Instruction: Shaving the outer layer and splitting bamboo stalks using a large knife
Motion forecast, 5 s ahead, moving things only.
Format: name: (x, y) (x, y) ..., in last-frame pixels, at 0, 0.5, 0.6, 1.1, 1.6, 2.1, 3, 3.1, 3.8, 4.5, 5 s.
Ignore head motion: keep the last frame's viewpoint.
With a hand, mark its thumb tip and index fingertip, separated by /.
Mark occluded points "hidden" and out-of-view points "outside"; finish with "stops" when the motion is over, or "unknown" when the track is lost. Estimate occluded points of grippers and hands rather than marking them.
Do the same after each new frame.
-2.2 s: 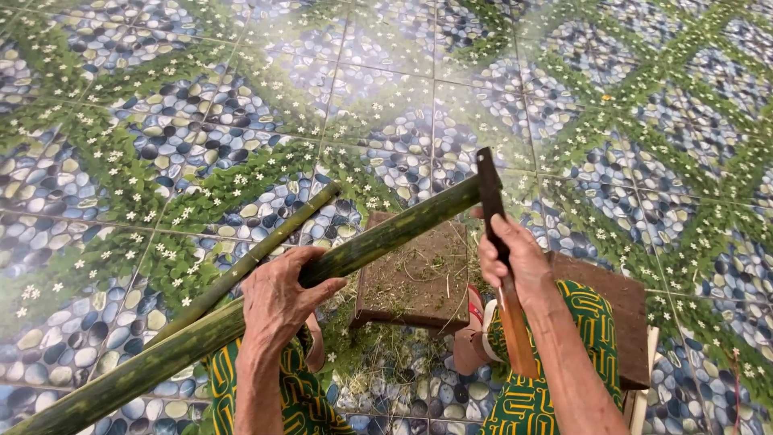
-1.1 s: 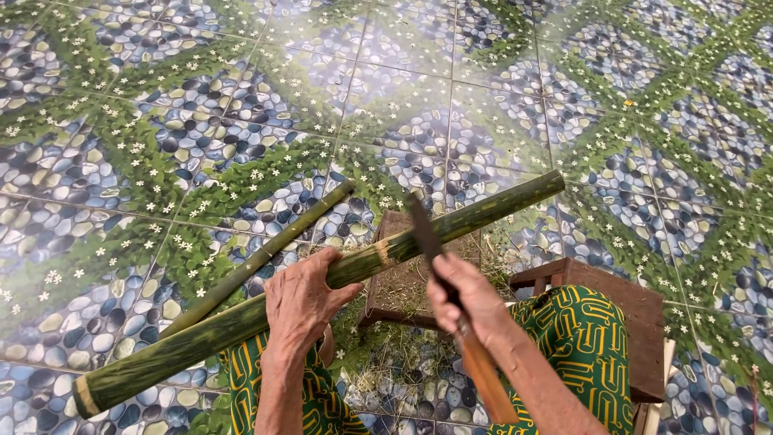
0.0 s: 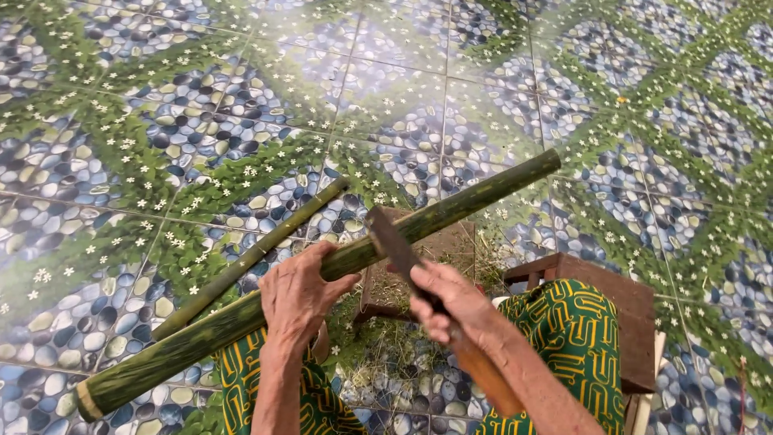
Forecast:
thick green bamboo stalk: (372, 248) (375, 240) (373, 242) (376, 243) (376, 240) (380, 242) (381, 238) (383, 240) (379, 238) (379, 244) (354, 266)
large knife with wooden handle: (440, 308) (455, 297) (443, 308) (473, 283) (462, 288) (440, 309) (446, 301) (435, 310) (448, 299) (457, 288) (424, 325)
left hand: (351, 277)/(337, 260) (355, 276)/(339, 254) (354, 276)/(338, 254) (356, 277)/(340, 255) (356, 272)/(340, 252) (361, 275)/(345, 253) (359, 272)/(345, 250) (361, 273)/(345, 250) (359, 271)/(343, 248) (382, 269)/(355, 247) (357, 277)/(350, 258)
right hand: (413, 264)/(405, 265) (433, 255)/(419, 260) (419, 265)/(405, 277) (455, 239)/(443, 244) (441, 244)/(430, 253) (415, 265)/(407, 279) (420, 261)/(412, 272) (410, 271)/(399, 284) (423, 258)/(408, 264) (442, 247)/(428, 225) (395, 287)/(389, 287)

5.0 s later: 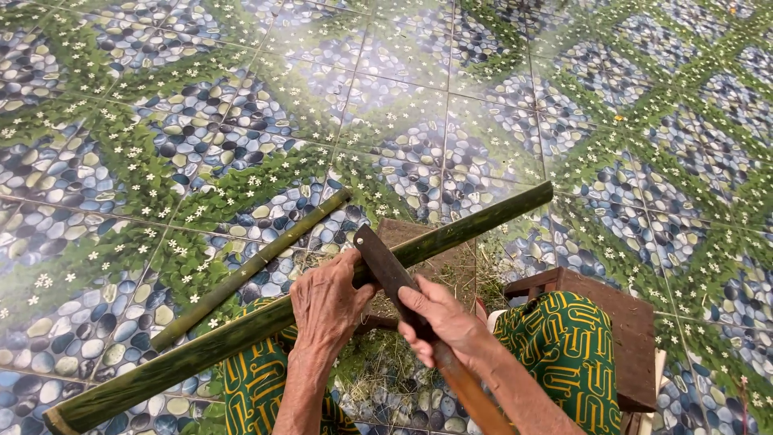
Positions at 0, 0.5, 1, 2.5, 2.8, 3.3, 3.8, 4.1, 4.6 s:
thick green bamboo stalk: (360, 273) (369, 265) (357, 265) (354, 266) (354, 266) (355, 263) (349, 263) stops
large knife with wooden handle: (429, 334) (455, 307) (481, 289) (448, 305) (459, 300) (443, 315) (493, 278) (437, 315) (436, 311)
left hand: (363, 285)/(357, 266) (382, 282)/(361, 267) (374, 284)/(353, 269) (368, 283)/(348, 273) stops
right hand: (400, 295)/(394, 295) (431, 273)/(423, 287) (469, 244)/(455, 257) (427, 264)/(419, 273) (439, 254)/(432, 264) (418, 272)/(406, 281) (485, 230)/(475, 242) (416, 276)/(410, 289) (417, 280)/(403, 285)

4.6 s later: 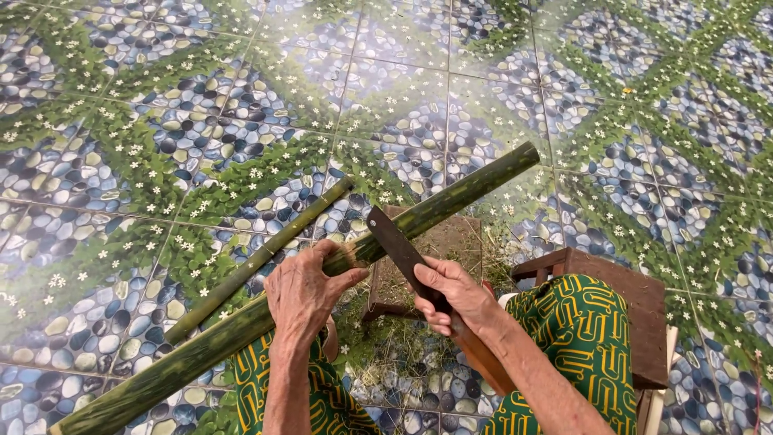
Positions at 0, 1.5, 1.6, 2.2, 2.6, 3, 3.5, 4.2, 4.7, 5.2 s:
large knife with wooden handle: (438, 300) (485, 267) (487, 266) (481, 273) (442, 301) (443, 305) (440, 290) (440, 283) (443, 279) (453, 276)
left hand: (364, 275)/(343, 262) (357, 276)/(335, 260) (359, 272)/(336, 261) (357, 282)/(344, 258) (352, 287)/(345, 258) (354, 292)/(347, 258) (367, 244)/(349, 227) (355, 240)/(344, 237) (414, 309)/(397, 325) (398, 248)/(403, 284)
right hand: (418, 269)/(404, 274) (477, 216)/(462, 225) (477, 216)/(464, 225) (467, 225)/(458, 218) (420, 260)/(406, 257) (419, 260)/(414, 242) (422, 260)/(415, 238) (425, 259)/(419, 231) (426, 252)/(423, 230) (434, 248)/(428, 223)

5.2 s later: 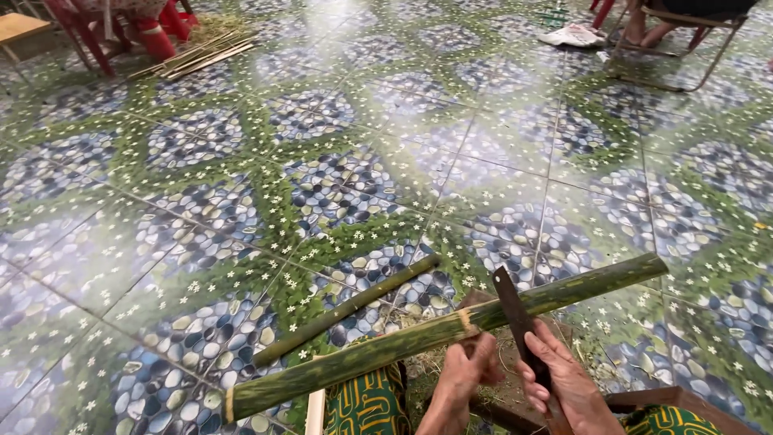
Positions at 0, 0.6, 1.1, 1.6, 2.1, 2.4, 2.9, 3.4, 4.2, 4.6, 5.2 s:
thick green bamboo stalk: (464, 321) (459, 319) (435, 314) (448, 331) (467, 328) (470, 328) (466, 327) (468, 329) (466, 329) (461, 329) (470, 332)
large knife with wooden handle: (543, 376) (531, 392) (580, 382) (554, 394) (523, 406) (526, 408) (542, 422) (528, 398) (521, 398) (494, 395) (513, 392)
left hand: (496, 331)/(494, 367) (445, 316)/(451, 304) (432, 306)/(431, 303) (460, 320)/(454, 312) (465, 321)/(459, 308) (467, 326)/(461, 312) (460, 324)/(453, 308) (460, 325)/(456, 309) (455, 327)/(441, 318) (448, 321)/(432, 316) (462, 333)/(451, 323)
right hand: (527, 341)/(522, 316) (516, 342)/(513, 318) (570, 328)/(553, 321) (538, 344)/(531, 343) (501, 365)/(512, 358) (506, 364)/(505, 353) (519, 359)/(516, 356) (525, 359)/(519, 367) (513, 352)/(514, 367) (476, 353)/(482, 370) (496, 351)/(499, 365)

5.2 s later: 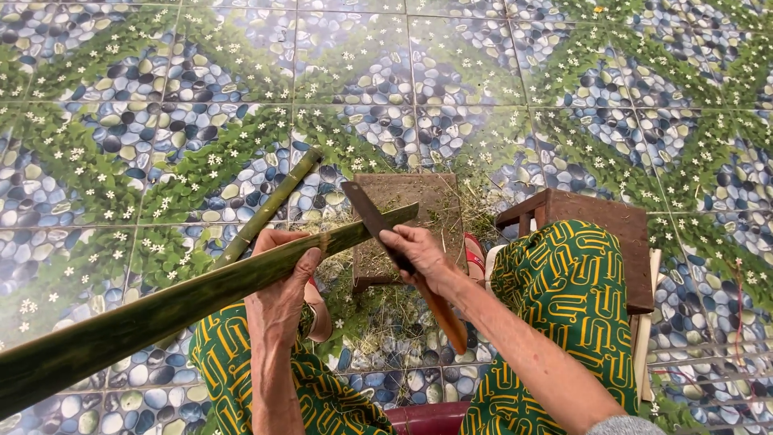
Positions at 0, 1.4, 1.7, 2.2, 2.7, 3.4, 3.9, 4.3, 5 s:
thick green bamboo stalk: (319, 244) (304, 244) (301, 246) (302, 246) (332, 236) (332, 242) (339, 249) (334, 303) (332, 351)
large knife with wooden handle: (406, 265) (420, 263) (415, 262) (421, 273) (427, 261) (454, 238) (456, 234) (462, 256) (452, 330)
left hand: (319, 243)/(306, 236) (295, 239)/(287, 232) (295, 238)/(290, 234) (297, 237)/(290, 233) (329, 235)/(322, 226) (330, 238)/(320, 231) (337, 244)/(331, 235) (328, 305)/(322, 291) (326, 355)/(319, 337)
right hand: (379, 234)/(388, 244) (408, 227)/(412, 241) (400, 225)/(405, 237) (401, 240)/(407, 248) (413, 222)/(413, 225) (449, 200)/(448, 200) (451, 201)/(448, 200) (458, 225)/(457, 225) (445, 297)/(443, 292)

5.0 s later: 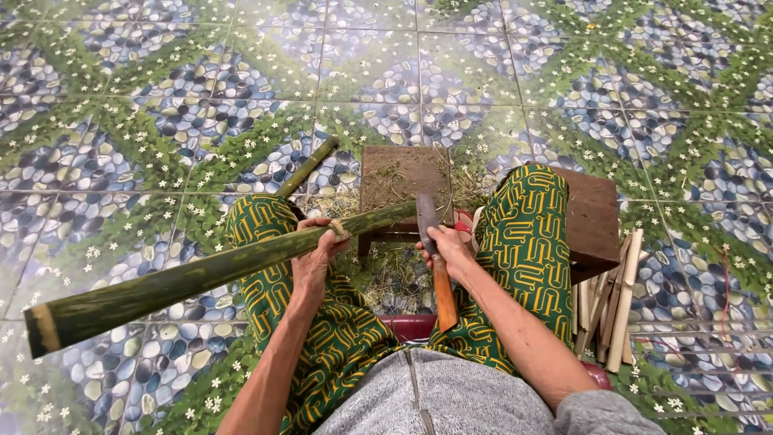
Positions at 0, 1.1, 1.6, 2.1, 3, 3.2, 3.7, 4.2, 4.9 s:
large knife with wooden handle: (436, 259) (415, 247) (433, 249) (422, 251) (413, 249) (424, 244) (399, 253) (402, 248) (392, 256)
right hand: (430, 229)/(430, 229) (401, 226)/(408, 226) (421, 225)/(425, 226) (407, 228)/(408, 233) (399, 228)/(401, 233) (412, 225)/(413, 231) (383, 229)/(384, 238) (388, 226)/(390, 234) (372, 231)/(373, 237)

